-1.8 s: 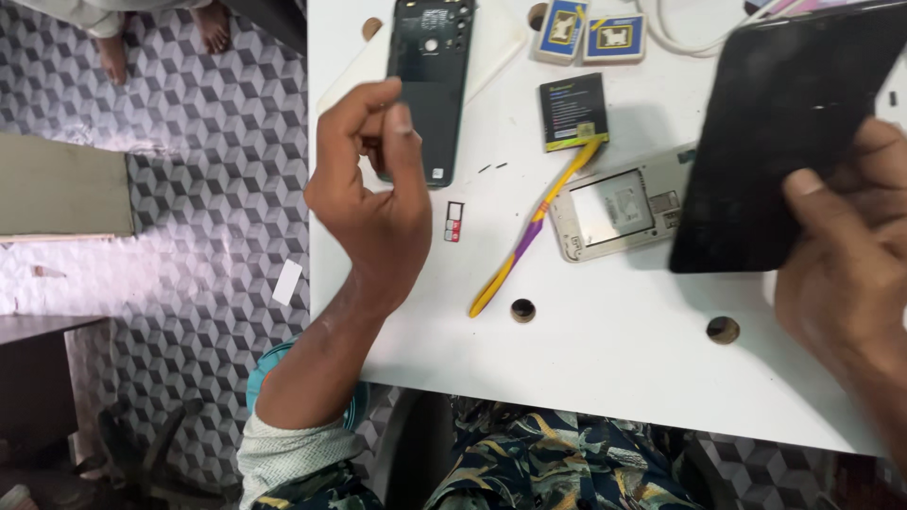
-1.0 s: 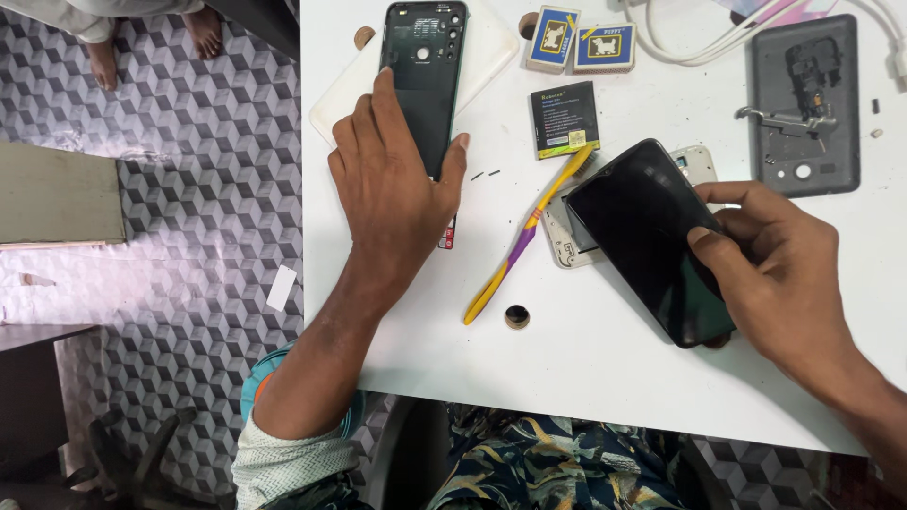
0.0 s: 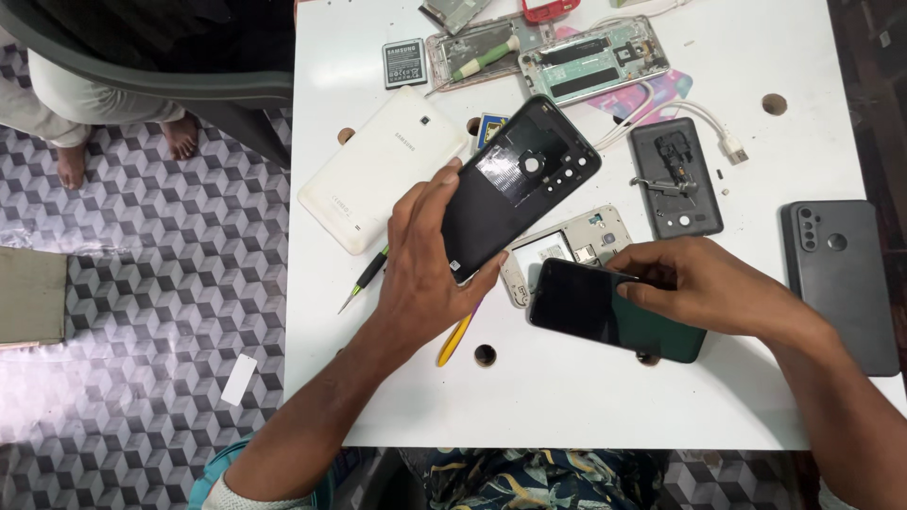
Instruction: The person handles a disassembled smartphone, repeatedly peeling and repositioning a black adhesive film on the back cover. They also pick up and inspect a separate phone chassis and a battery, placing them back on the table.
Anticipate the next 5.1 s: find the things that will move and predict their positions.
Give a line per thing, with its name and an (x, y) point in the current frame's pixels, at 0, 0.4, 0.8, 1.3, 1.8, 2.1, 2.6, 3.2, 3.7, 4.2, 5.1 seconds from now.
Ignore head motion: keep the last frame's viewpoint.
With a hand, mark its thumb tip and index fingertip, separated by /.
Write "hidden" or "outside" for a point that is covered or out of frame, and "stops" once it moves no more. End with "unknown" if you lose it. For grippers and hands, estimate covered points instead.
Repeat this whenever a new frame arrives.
black smartphone with dark screen: (618, 310) (609, 306) (611, 312) (547, 207) stops
green-edged black phone back cover: (512, 187) (516, 188) (518, 181) (540, 209) (596, 247) (602, 237) (594, 229) (601, 251) (601, 252) (595, 256) (592, 254)
left hand: (502, 256)/(455, 180) (505, 262)/(454, 184) (502, 258)/(450, 177) (516, 280)/(472, 200) (547, 338)/(532, 229) (557, 335)/(527, 231) (539, 318)/(511, 222) (549, 313)/(548, 243) (518, 256)/(524, 240) (529, 267)/(527, 255) (528, 269)/(526, 257)
right hand: (618, 295)/(613, 280) (611, 298)/(613, 273) (617, 304)/(628, 279) (613, 277)/(622, 218) (598, 313)/(598, 170) (620, 316)/(592, 182) (622, 304)/(588, 179) (647, 291)/(576, 202) (644, 293)/(575, 206) (638, 297)/(571, 204) (635, 294)/(569, 197)

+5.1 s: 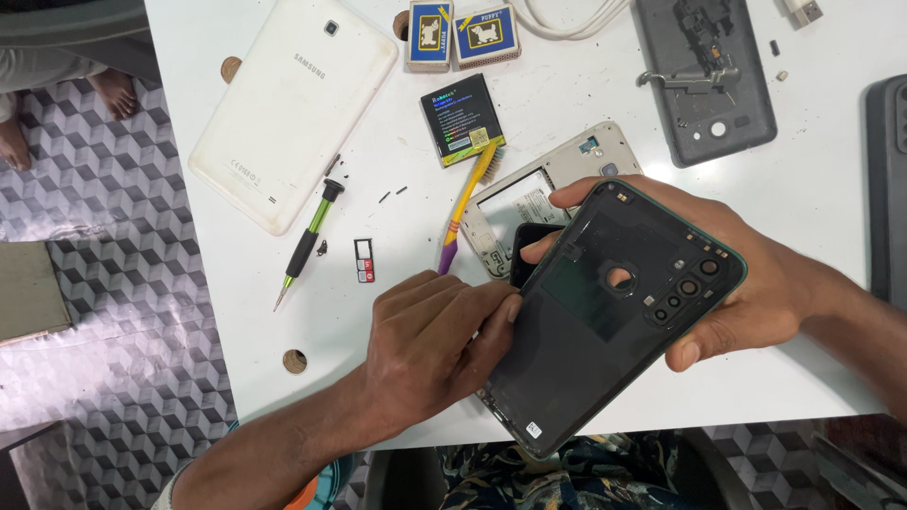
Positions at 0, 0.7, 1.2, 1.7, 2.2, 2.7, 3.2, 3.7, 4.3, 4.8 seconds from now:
green-edged black phone back cover: (607, 317) (606, 311) (580, 277) (572, 263) (576, 266) stops
left hand: (514, 309)/(510, 296) (513, 309)/(508, 294) (495, 287)/(491, 281) (508, 307)/(497, 295) (521, 325)/(508, 310) (528, 335)/(513, 310) (529, 336)/(516, 307) (530, 337)/(516, 308) (534, 342)/(519, 309) (535, 343)/(523, 310)
right hand: (673, 377)/(562, 196) (664, 364)/(567, 189) (629, 308)/(583, 200) (648, 236)/(591, 189) (643, 237)/(588, 194) (637, 236)/(585, 197) (634, 239)/(587, 201) (636, 246)/(589, 201) (631, 262)/(588, 192) (637, 266)/(585, 190)

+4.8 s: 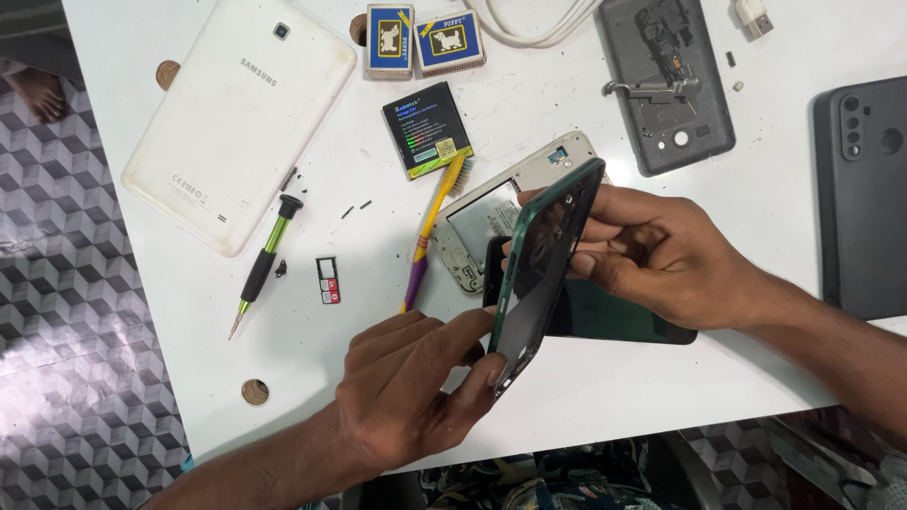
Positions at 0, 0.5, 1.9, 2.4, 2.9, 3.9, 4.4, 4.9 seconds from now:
green-edged black phone back cover: (540, 275) (541, 275) (539, 274) (539, 274) (537, 273) (536, 271) (544, 261) (603, 226)
left hand: (501, 351)/(487, 318) (503, 351)/(489, 317) (503, 351)/(488, 317) (501, 350)/(486, 317) (500, 350)/(485, 316) (487, 339)/(478, 309) (491, 342)/(475, 306) (302, 205)/(290, 198)
right hand: (594, 264)/(540, 192) (588, 267)/(541, 198) (587, 265)/(545, 204) (583, 261)/(542, 211) (583, 259)/(542, 209) (584, 259)/(544, 197) (595, 241)/(556, 197) (630, 206)/(602, 172)

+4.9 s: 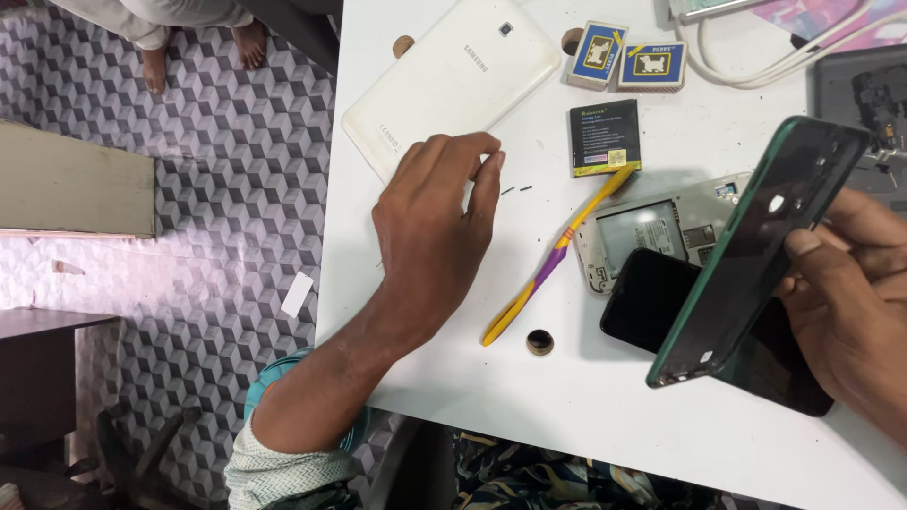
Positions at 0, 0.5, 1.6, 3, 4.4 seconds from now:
green-edged black phone back cover: (757, 252) (747, 245) (685, 231) (671, 224) (680, 225)
long thin black side button: (507, 190) (505, 186) (571, 202) hidden hidden
left hand: (494, 157)/(491, 147) (500, 188)/(494, 193) (549, 218)/(570, 198) (527, 177)/(537, 156) (492, 164)/(491, 168)
right hand: (796, 237)/(772, 199) (793, 232)/(764, 188) (756, 234)/(737, 164) (766, 220)/(721, 161) (759, 218)/(730, 152)

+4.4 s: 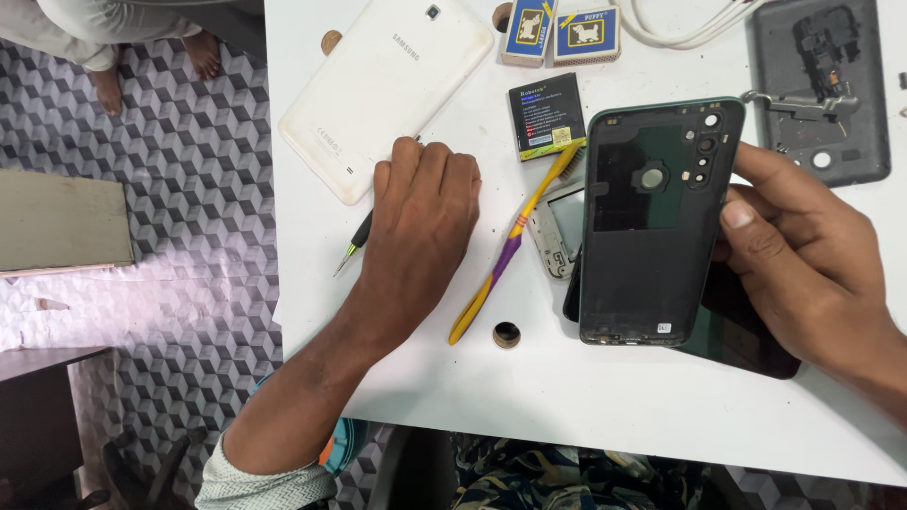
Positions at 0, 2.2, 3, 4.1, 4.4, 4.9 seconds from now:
green-edged black phone back cover: (656, 224) (651, 240) (631, 256) (661, 280) (652, 283) (646, 281)
left hand: (466, 177)/(465, 182) (528, 221)/(539, 189) (544, 288)/(556, 269) (554, 308)/(564, 287) (538, 259)/(551, 230) (531, 283)/(577, 238)
right hand: (732, 212)/(698, 148) (715, 241)/(697, 201) (675, 290)/(690, 204) (721, 315)/(655, 219) (701, 336)/(648, 227) (693, 337)/(647, 228)

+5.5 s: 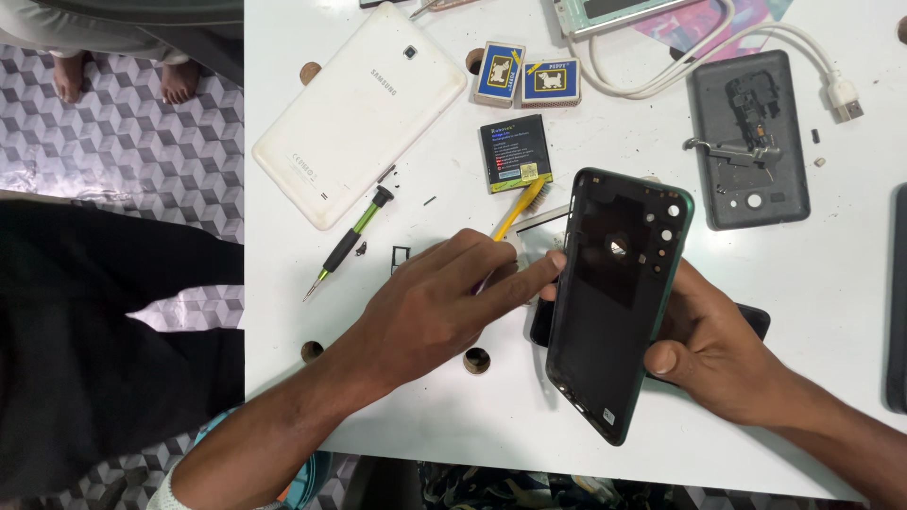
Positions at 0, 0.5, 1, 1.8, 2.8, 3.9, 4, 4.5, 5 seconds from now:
green-edged black phone back cover: (616, 302) (616, 308) (617, 307) (618, 309) (613, 308) (614, 305) (614, 303) (618, 301) (626, 273)
left hand: (519, 302)/(564, 254) (493, 284)/(560, 241) (493, 279)/(560, 239) (497, 279)/(546, 221) (519, 285)/(551, 244) (513, 307)/(560, 262) (513, 303)/(562, 263) (501, 258)/(521, 235) (500, 255)/(515, 247)
right hand: (662, 360)/(609, 252) (665, 364)/(602, 250) (667, 359)/(602, 254) (665, 360)/(600, 247) (662, 369)/(602, 256) (661, 355)/(606, 259) (661, 355)/(606, 256) (667, 324)/(592, 250) (720, 252)/(593, 249)

